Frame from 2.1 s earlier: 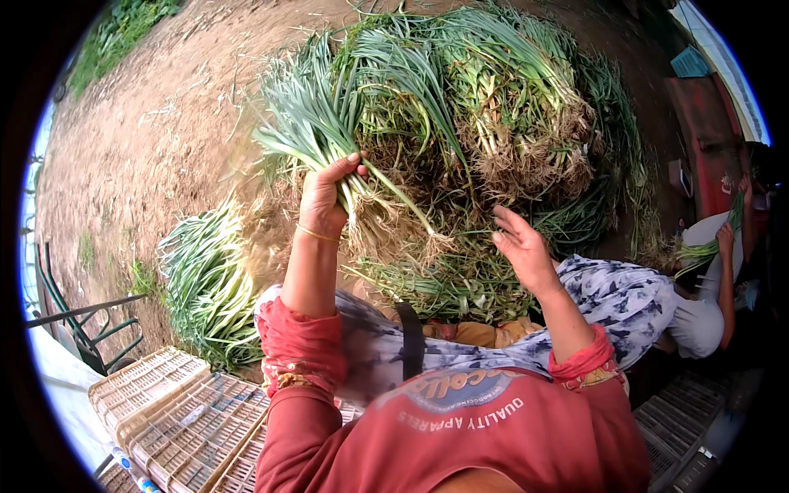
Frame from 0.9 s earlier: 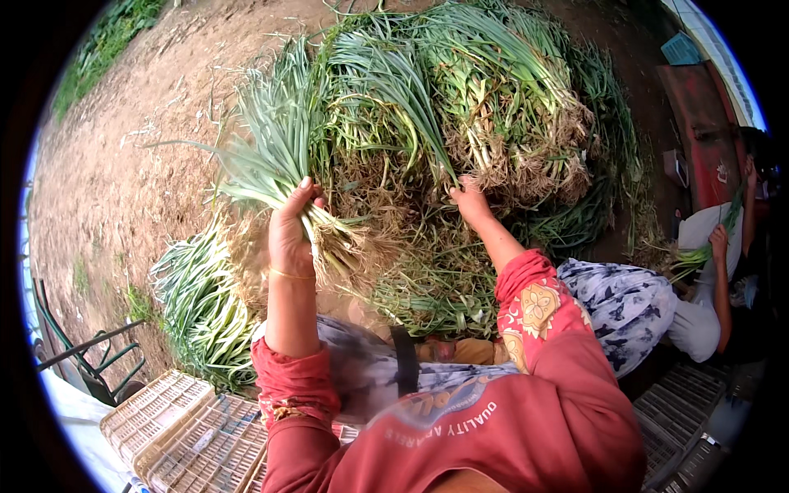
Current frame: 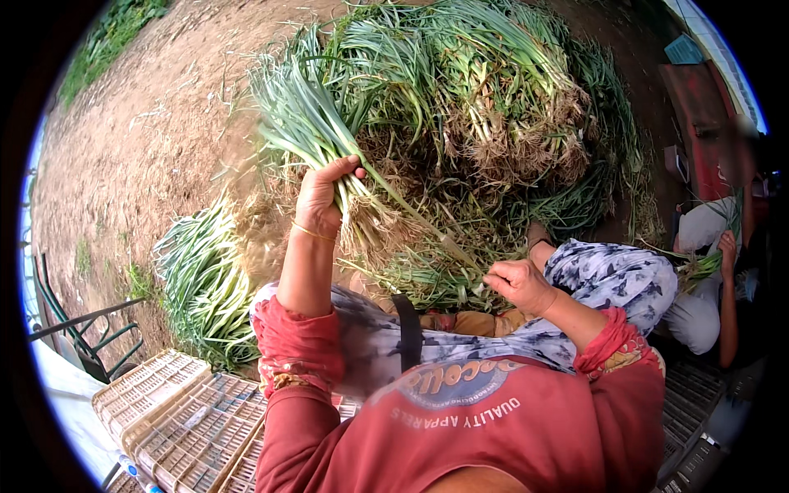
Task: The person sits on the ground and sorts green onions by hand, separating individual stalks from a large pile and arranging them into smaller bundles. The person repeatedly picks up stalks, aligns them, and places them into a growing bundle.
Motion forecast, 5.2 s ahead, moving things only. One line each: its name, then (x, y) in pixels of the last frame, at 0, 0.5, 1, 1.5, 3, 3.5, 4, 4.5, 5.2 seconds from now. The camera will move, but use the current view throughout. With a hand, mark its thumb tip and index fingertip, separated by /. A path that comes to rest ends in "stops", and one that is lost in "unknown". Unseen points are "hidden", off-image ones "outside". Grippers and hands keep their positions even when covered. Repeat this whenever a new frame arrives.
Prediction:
bunch of green onions: (325, 150) (330, 142) (331, 151) (336, 147) (267, 162) (346, 176) (245, 158) (253, 174) (350, 174)
slender green onion: (380, 180) (396, 180) (383, 191) (371, 204) hidden hidden hidden hidden hidden
green onion with white stem: hidden hidden hidden hidden (382, 105) (372, 188) hidden hidden hidden
long thin green onion: hidden hidden hidden hidden hidden (431, 136) (420, 123) (410, 149) (389, 204)
left hand: (353, 156)/(352, 153) (357, 155)/(358, 149) (358, 161)/(369, 160) (357, 162)/(370, 164) (288, 163)/(292, 158) (364, 200)/(372, 195) (243, 171)/(258, 152) (277, 171)/(279, 168) (376, 188)/(378, 187)
right hand: (486, 280)/(497, 279) (443, 244)/(439, 224) (438, 233)/(431, 216) (469, 253)/(465, 239) (393, 125)/(393, 130) (388, 233)/(386, 228) (428, 140)/(425, 144) (422, 186)/(420, 192) (406, 249)/(398, 249)

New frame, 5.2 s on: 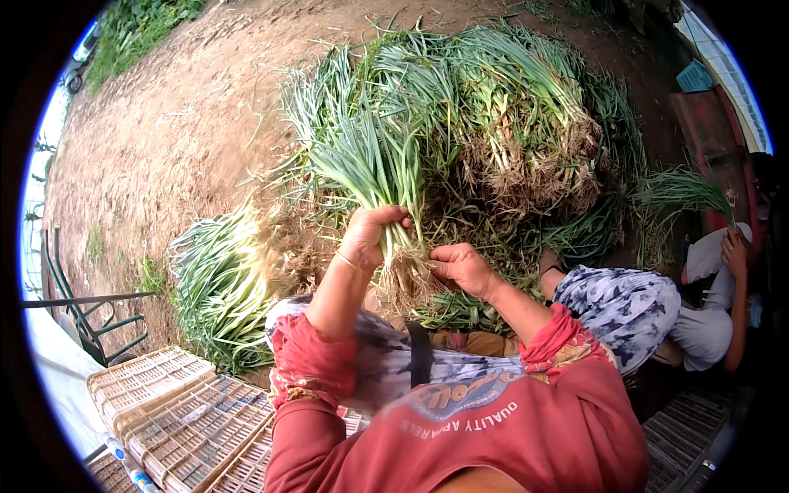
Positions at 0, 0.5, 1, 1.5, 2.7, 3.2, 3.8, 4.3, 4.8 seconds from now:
bunch of green onions: (380, 191) (382, 175) (337, 163) (351, 169) (356, 181) (389, 182) (378, 173) (365, 173) (348, 165)
long thin green onion: (417, 219) (410, 195) (394, 198) (399, 202) hidden hidden hidden hidden hidden
slender green onion: hidden hidden hidden hidden (402, 189) (416, 197) (408, 199) (404, 208) (379, 216)
left hand: (403, 205)/(404, 205) (409, 201)/(408, 192) (355, 174)/(359, 171) (371, 182)/(374, 173) (385, 197)/(386, 191) (415, 210)/(413, 198) (405, 198)/(403, 187) (389, 192)/(389, 186) (356, 177)/(361, 176)
right hand: (427, 265)/(418, 265) (430, 196)/(421, 197) (553, 262)/(544, 265) (440, 249)/(437, 223) (424, 228)/(421, 229) (426, 199)/(424, 199) (420, 215)/(417, 217) (481, 275)/(481, 272) (427, 244)/(433, 251)

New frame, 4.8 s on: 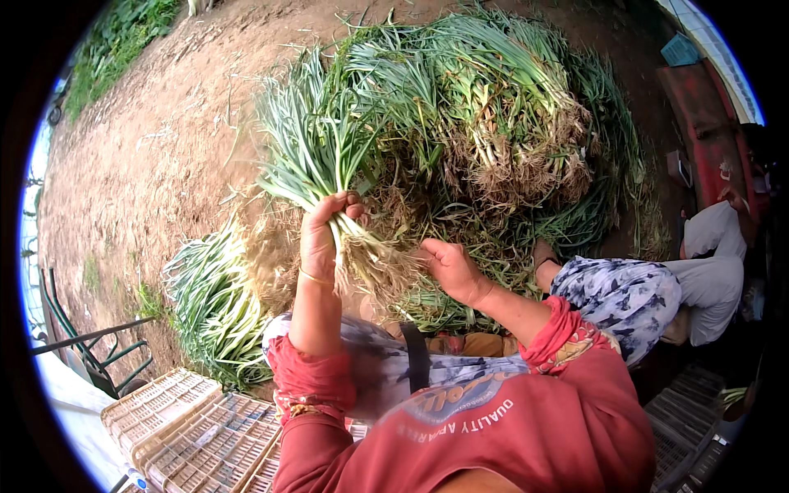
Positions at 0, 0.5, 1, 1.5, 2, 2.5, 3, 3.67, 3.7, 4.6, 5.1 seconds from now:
bunch of green onions: (323, 182) (253, 176) (240, 186) (265, 200) (361, 210) (332, 199) (320, 198) (333, 215) (342, 217) (188, 228) (220, 227)
green onion with floppy leaves: hidden (425, 156) (429, 187) (429, 195) (398, 225) (385, 234) (382, 209) (377, 266) (386, 270) hidden hidden
left hand: (333, 195)/(338, 193) (231, 188)/(238, 181) (237, 185)/(246, 178) (293, 203)/(297, 200) (388, 234)/(387, 220) (355, 213)/(357, 211) (346, 210)/(351, 205) (347, 224)/(355, 227) (352, 226)/(360, 228) (176, 252)/(174, 229) (227, 226)/(234, 217)
right hand: (416, 254)/(423, 260) (407, 166)/(415, 166) (437, 199)/(440, 185) (434, 207)/(433, 207) (405, 241)/(403, 235) (466, 278)/(471, 274) (419, 245)/(419, 238) (429, 284)/(426, 267) (434, 287)/(431, 272) (416, 249)/(413, 236) (382, 222)/(395, 222)

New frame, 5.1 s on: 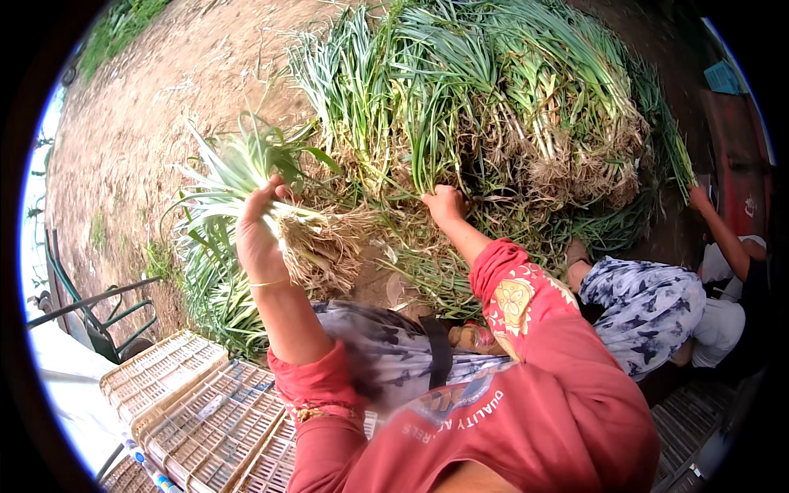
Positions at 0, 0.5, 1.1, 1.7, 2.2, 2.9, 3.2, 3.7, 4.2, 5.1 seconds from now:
bunch of green onions: (256, 187) (402, 183) (411, 170) (412, 171) (390, 162) (390, 156) (387, 156) (382, 155) (412, 164) (399, 175)
green onion with brownish stem: (424, 175) (468, 207) (462, 226) (470, 225) (456, 213) (457, 207) (459, 206) (451, 208) (467, 225) (438, 233)
left hand: (265, 186)/(274, 176) (427, 204)/(429, 197) (437, 197)/(434, 191) (443, 196)/(435, 185) (424, 184)/(419, 176) (420, 178)/(415, 171) (418, 178)/(412, 169) (412, 178)/(407, 168) (443, 190)/(436, 176) (420, 197)/(418, 192)
right hand: (423, 197)/(436, 198) (462, 233)/(459, 227) (494, 260)/(495, 261) (518, 229)/(513, 221) (504, 203)/(495, 200) (504, 231)/(513, 228) (524, 231)/(536, 221) (522, 232)/(528, 236) (492, 172)/(489, 176) (443, 255)/(453, 248)

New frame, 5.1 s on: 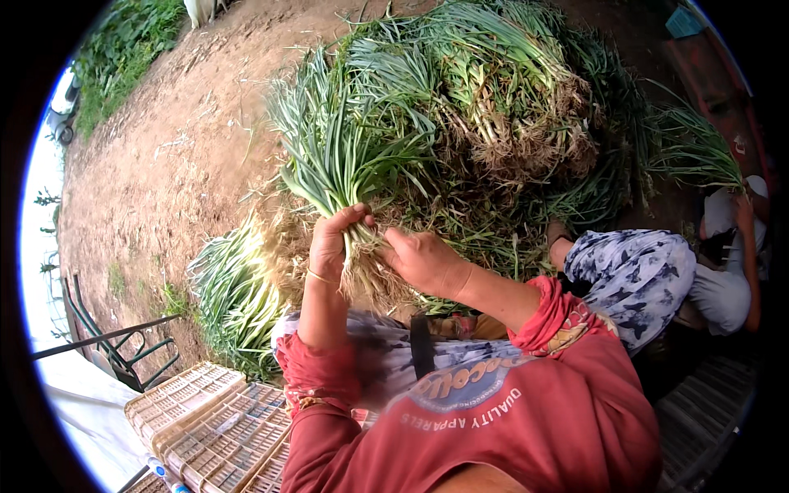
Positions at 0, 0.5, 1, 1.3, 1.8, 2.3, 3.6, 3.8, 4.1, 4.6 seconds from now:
bunch of green onions: (338, 191) (283, 212) (294, 236) (314, 243) (348, 244) (361, 250) (370, 245) (373, 246) (342, 245) (326, 242)
left hand: (357, 207)/(359, 203) (286, 223)/(293, 222) (314, 254)/(317, 242) (339, 279)/(340, 262) (370, 294)/(367, 275) (377, 304)/(379, 283) (387, 304)/(390, 276) (388, 302)/(391, 280) (362, 297)/(364, 276) (337, 283)/(347, 259)
right hand: (387, 254)/(397, 247) (393, 169)/(393, 169) (354, 190)/(356, 178) (388, 147)/(380, 125) (435, 110)/(439, 112) (439, 118)/(417, 111) (425, 116)/(447, 131) (419, 143)/(431, 147) (480, 92)/(488, 102) (408, 132)/(408, 124)

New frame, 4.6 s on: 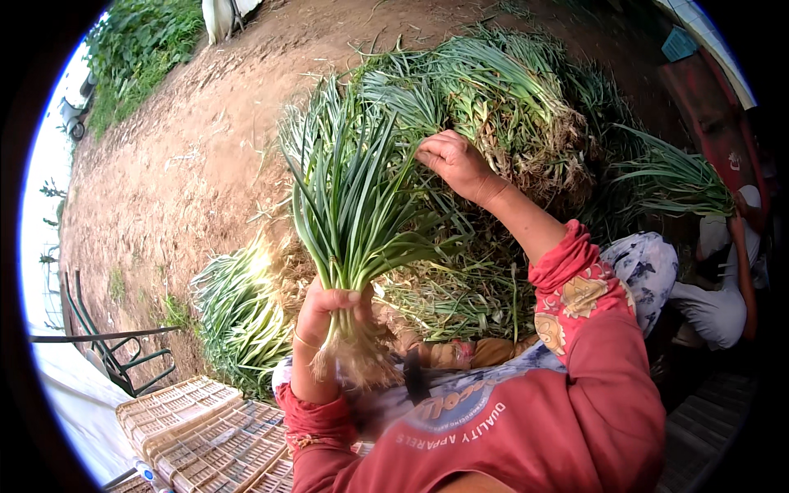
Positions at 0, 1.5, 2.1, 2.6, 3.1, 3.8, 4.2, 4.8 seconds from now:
bunch of green onions: (345, 256) (318, 243) (163, 127) (444, 202) (484, 195) (504, 197) (510, 199) (525, 201)
left hand: (354, 294)/(363, 273) (317, 259)/(330, 254) (212, 131)/(208, 123) (440, 255)/(426, 221) (478, 224)/(463, 204) (419, 164)/(419, 160) (438, 169)/(433, 169) (447, 178)/(439, 162)
right hand: (421, 162)/(421, 155) (393, 157)/(396, 165) (422, 197)/(436, 176) (461, 197)/(430, 202) (497, 206)/(476, 206) (539, 216)/(491, 214) (545, 217)/(497, 219) (565, 223)/(518, 225)

